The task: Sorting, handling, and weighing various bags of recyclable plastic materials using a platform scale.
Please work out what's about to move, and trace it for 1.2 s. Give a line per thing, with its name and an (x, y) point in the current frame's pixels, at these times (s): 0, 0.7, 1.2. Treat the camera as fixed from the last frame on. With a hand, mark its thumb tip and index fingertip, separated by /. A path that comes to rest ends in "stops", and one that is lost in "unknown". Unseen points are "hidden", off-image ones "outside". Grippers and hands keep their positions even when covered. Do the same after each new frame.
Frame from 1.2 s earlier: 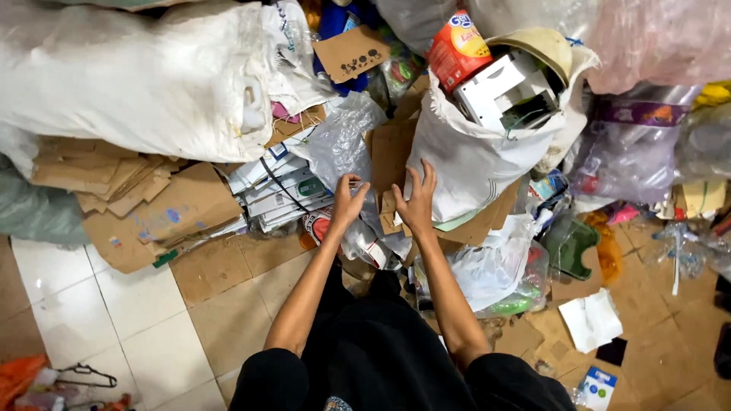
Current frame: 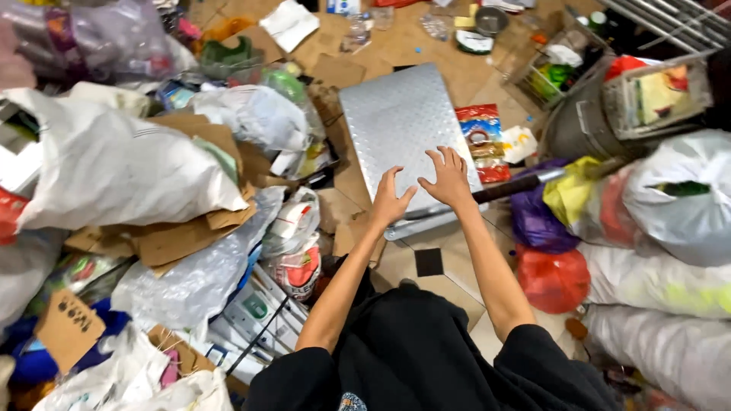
metal platform scale: (405, 143) (457, 167) (456, 184)
left hand: (415, 191)/(399, 169) (449, 247)/(447, 218) (460, 261)/(460, 239)
right hand: (418, 184)/(427, 155) (474, 227)/(471, 209) (498, 250)/(492, 236)

